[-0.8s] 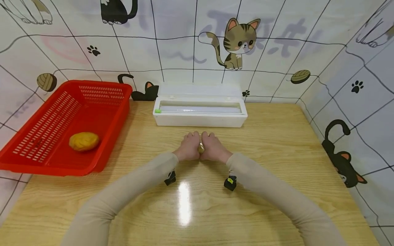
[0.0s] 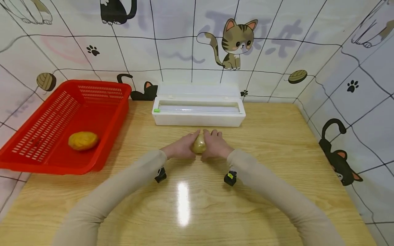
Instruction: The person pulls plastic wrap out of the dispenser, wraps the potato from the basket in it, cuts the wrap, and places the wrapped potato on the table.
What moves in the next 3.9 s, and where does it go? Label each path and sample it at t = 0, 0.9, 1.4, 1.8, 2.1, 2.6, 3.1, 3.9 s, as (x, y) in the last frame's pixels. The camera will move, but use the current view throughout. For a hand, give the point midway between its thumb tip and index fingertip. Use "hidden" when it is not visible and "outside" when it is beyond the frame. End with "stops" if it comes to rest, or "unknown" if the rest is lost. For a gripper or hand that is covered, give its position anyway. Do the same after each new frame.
pale potato in plastic wrap: (199, 144) (197, 143) (200, 145) (234, 138) (260, 127) (275, 122) (276, 123) (278, 125)
left hand: (200, 143) (198, 143) (187, 133) (179, 134) (177, 134) (173, 131) (163, 114) (167, 112)
right hand: (205, 145) (200, 146) (204, 145) (236, 136) (263, 126) (279, 120) (277, 112) (236, 113)

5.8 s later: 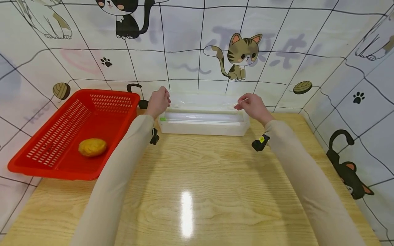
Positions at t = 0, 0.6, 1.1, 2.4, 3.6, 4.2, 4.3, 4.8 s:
clear plastic wrap sheet: (203, 109) (204, 106) (205, 102) (205, 86) (207, 79) (211, 97) (212, 105) (206, 151)
left hand: (171, 95) (171, 86) (169, 78) (164, 47) (158, 26) (161, 68) (161, 84) (158, 167)
right hand: (242, 102) (244, 94) (246, 85) (250, 54) (262, 35) (283, 83) (284, 100) (268, 178)

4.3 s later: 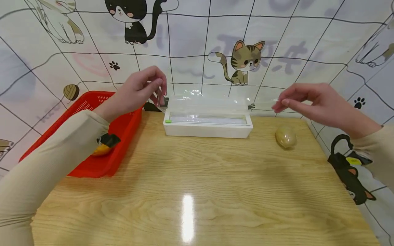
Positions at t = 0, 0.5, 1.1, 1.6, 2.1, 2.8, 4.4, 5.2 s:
yellow-orange potato: (102, 148) (102, 148) (102, 148) (102, 148) (102, 148) (102, 148) hidden (120, 125)
clear plastic wrap sheet: (214, 107) (208, 151) (208, 159) (208, 161) stops
left hand: (167, 87) (162, 166) (164, 200) (166, 200) (169, 201) (158, 172) unknown
right hand: (284, 103) (268, 179) (250, 200) (246, 203) (247, 201) (247, 198) (244, 193) (248, 196)

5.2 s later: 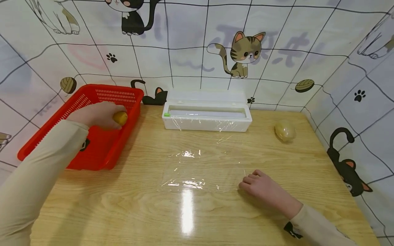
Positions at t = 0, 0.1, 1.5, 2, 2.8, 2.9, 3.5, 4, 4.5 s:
yellow-orange potato: (118, 118) (124, 117) (193, 147) (209, 156) (210, 163) (210, 163) (209, 162) (205, 162) (205, 162)
left hand: (126, 123) (131, 122) (198, 151) (214, 159) (217, 166) (217, 166) (213, 163) (187, 183) (174, 181)
right hand: (246, 189) (246, 190) (244, 189) (243, 188) (242, 188) (242, 187) (243, 188) (246, 180) (246, 168)

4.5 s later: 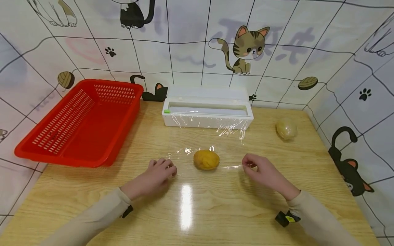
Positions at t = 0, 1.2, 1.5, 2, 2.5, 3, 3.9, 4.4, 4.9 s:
left hand: (174, 179) (168, 160) (170, 158) (170, 157) (170, 159) (169, 161) (170, 164) (161, 159) (195, 155)
right hand: (247, 167) (242, 160) (243, 159) (242, 161) (242, 162) (242, 163) (244, 166) (243, 163) (207, 154)

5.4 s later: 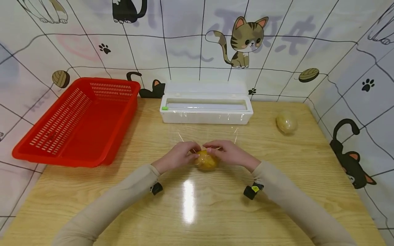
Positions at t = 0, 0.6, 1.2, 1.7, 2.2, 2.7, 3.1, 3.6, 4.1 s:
yellow-orange potato: (206, 159) (205, 159) (207, 156) (207, 153) (207, 150) (207, 145) (207, 142) (207, 137) (206, 134)
clear plastic wrap sheet: (206, 139) (206, 139) (206, 138) (206, 136) (206, 133) (206, 131) stops
left hand: (202, 154) (201, 152) (205, 156) (206, 151) (206, 150) (208, 146) (208, 145) (206, 135) (207, 130)
right hand: (208, 149) (213, 161) (213, 158) (214, 153) (213, 151) (212, 147) (210, 144) (211, 138) (213, 134)

